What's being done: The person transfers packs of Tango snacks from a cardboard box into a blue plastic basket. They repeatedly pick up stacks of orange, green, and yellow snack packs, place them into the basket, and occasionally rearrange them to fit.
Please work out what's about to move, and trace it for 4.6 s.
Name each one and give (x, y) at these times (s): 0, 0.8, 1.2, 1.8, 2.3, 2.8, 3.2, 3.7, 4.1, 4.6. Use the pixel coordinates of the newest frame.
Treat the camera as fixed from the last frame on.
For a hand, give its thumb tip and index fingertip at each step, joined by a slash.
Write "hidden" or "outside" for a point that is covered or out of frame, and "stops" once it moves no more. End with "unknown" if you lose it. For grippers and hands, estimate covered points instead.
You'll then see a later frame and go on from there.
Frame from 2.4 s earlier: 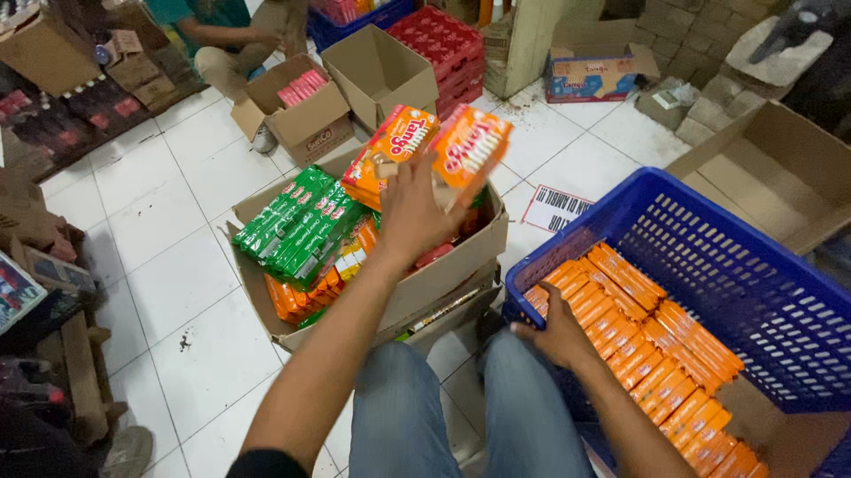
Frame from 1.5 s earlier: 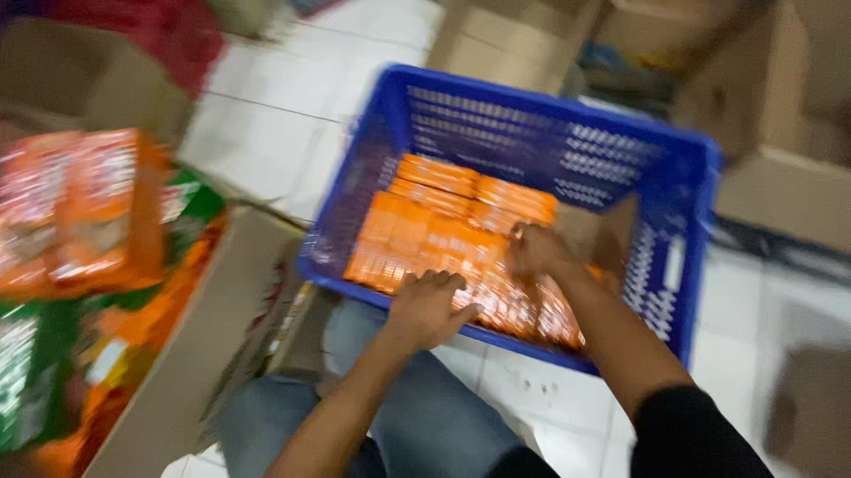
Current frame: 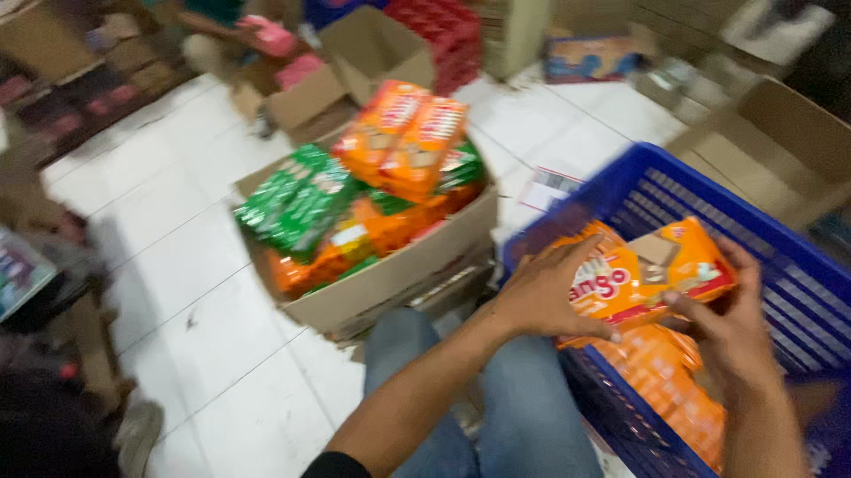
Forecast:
stack of orange Tango wafer packs: (638, 276) (257, 175) (244, 174) hidden hidden hidden (237, 184) stops
stack of orange Tango wafer packs: hidden hidden hidden (684, 367) (692, 364) (693, 362) (662, 254) (293, 148) (287, 154) (290, 155)
left hand: (616, 346)/(600, 241) (277, 170)/(224, 171) (238, 150)/(195, 157) (660, 377)/(679, 356) (673, 373)/(660, 361) (669, 374)/(654, 358) (634, 321)/(614, 233) (317, 189)/(272, 157) (316, 167)/(278, 159) (411, 167)/(399, 152)
right hand: (667, 306)/(717, 250) (473, 326)/(478, 294) (471, 324)/(472, 296) (692, 358)/(679, 347) (667, 336)/(690, 348) (699, 358)/(721, 353) (655, 283)/(693, 239) (441, 323)/(448, 283) (469, 319)/(459, 284) (471, 312)/(466, 304)

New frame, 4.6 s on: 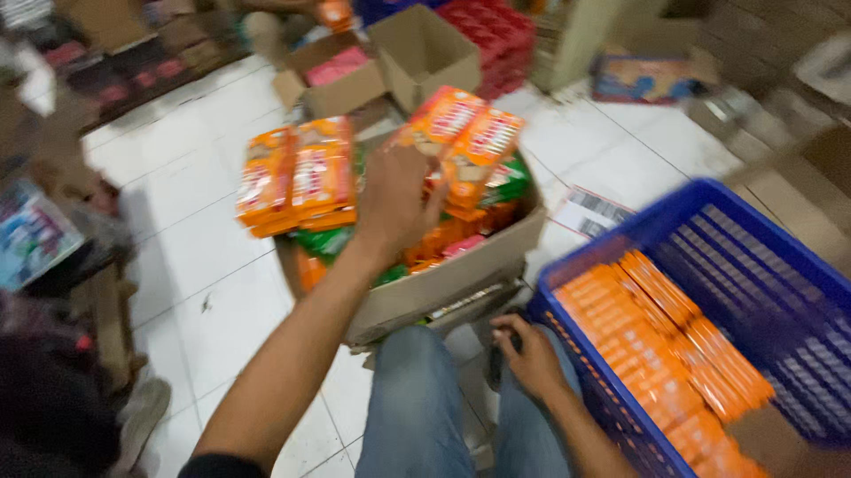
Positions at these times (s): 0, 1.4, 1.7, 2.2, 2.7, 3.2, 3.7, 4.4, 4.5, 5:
stack of orange Tango wafer packs: hidden (681, 391) (700, 340) (353, 164) (292, 160) (279, 169) stops
stack of orange Tango wafer packs: hidden hidden hidden hidden hidden hidden (667, 337) (629, 356) (642, 355) (677, 268)
left hand: (447, 191)/(435, 174) (667, 385)/(650, 366) (710, 379)/(679, 290) (327, 227)/(293, 160) (263, 207)/(273, 119) (413, 222)/(415, 173) (630, 357)/(614, 356) (632, 351)/(630, 344) (630, 352)/(629, 346) (647, 333)/(635, 237)
right hand: (496, 341)/(492, 332) (707, 391)/(735, 391) (704, 370)/(760, 332) (491, 371)/(497, 335) (489, 360)/(494, 338) (491, 361)/(496, 352) (654, 394)/(644, 396) (634, 339)/(658, 356) (660, 343)/(684, 358) (677, 296)/(694, 283)

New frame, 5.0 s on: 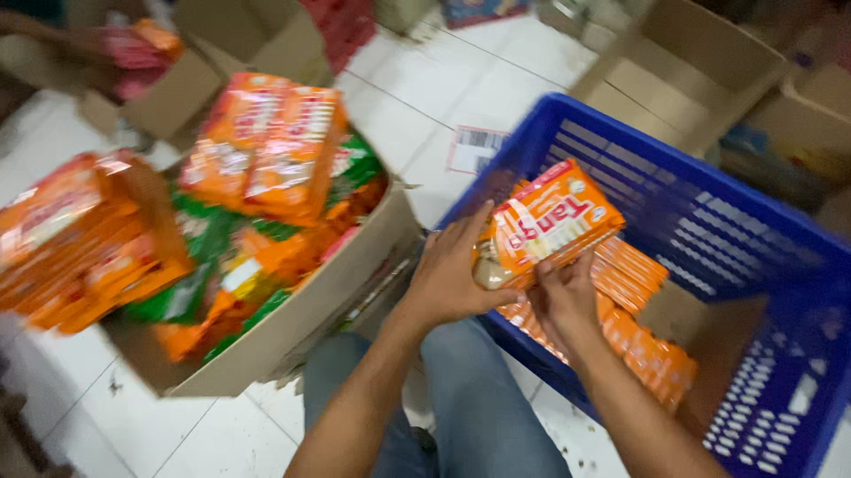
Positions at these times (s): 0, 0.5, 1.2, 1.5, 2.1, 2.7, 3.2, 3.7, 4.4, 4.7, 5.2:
stack of orange Tango wafer packs: (548, 223) (245, 86) (267, 129) stops
stack of orange Tango wafer packs: hidden hidden hidden (526, 267) (534, 249) (564, 232) (337, 108) (229, 70) (226, 89) stops
stack of orange Tango wafer packs: hidden hidden hidden (490, 241) (490, 241) (490, 241) (490, 241) (490, 241) (490, 241) (494, 230) (509, 233)
left hand: (521, 313)/(491, 211) (253, 160)/(186, 86) (451, 239)/(438, 211) (523, 309)/(502, 309) (522, 301)/(509, 295) (539, 291)/(522, 241) (342, 191)/(290, 94) (244, 121)/(195, 36) (506, 277)/(490, 274) (515, 252)/(500, 247) (507, 248)/(496, 233)
right hand: (546, 259)/(565, 236) (405, 308)/(410, 254) (460, 271)/(472, 248) (554, 318)/(555, 314) (507, 261)/(539, 269) (560, 274)/(577, 254) (441, 309)/(450, 267) (443, 306)/(448, 282) (501, 297)/(503, 296) (477, 241)/(515, 244) (514, 275)/(520, 257)

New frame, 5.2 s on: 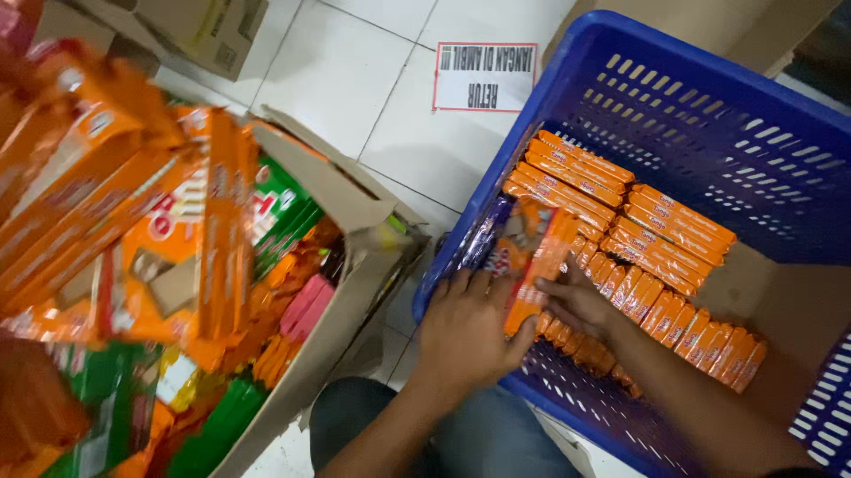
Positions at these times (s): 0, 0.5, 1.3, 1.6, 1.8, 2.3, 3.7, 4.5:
stack of orange Tango wafer packs: (529, 263) (525, 390) (154, 473) outside outside (170, 357) (227, 355) (251, 355)
left hand: (536, 322)/(513, 286) outside/(366, 429) outside/(82, 465) outside outside outside/(250, 445) outside/(159, 432) (225, 454)/(197, 403)
right hand: (536, 290)/(541, 254) (566, 415)/(570, 318) (307, 461)/(291, 374) outside/(379, 353) outside/(379, 418) (244, 403)/(124, 236) (232, 363)/(223, 258) (274, 361)/(285, 301)

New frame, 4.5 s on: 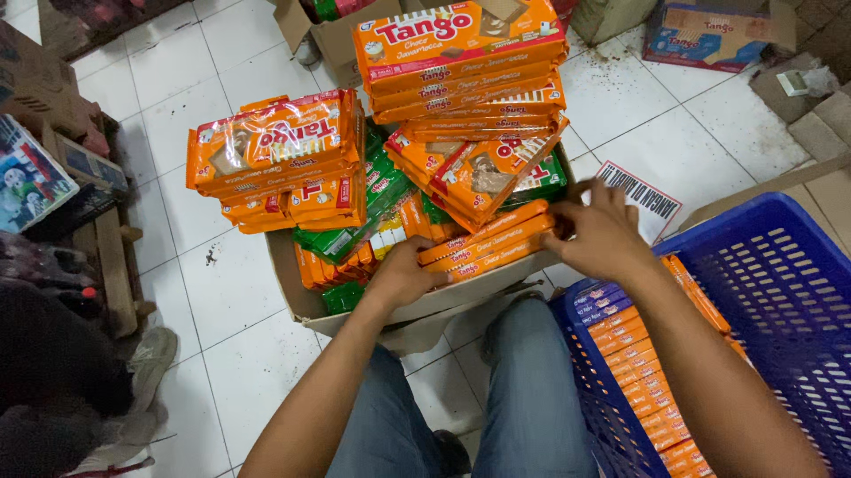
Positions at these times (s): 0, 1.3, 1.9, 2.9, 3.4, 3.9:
stack of orange Tango wafer packs: (459, 46) (459, 46) (439, 124) (379, 277) (384, 280) (388, 282)
left hand: (454, 281)/(433, 251) (491, 156)/(482, 43) (375, 218)/(403, 85) (374, 300)/(385, 268) (387, 277)/(381, 273) (387, 286)/(397, 265)
right hand: (535, 244)/(546, 222) (585, 243)/(584, 222) (585, 246)/(586, 226) (575, 240)/(577, 223) stops

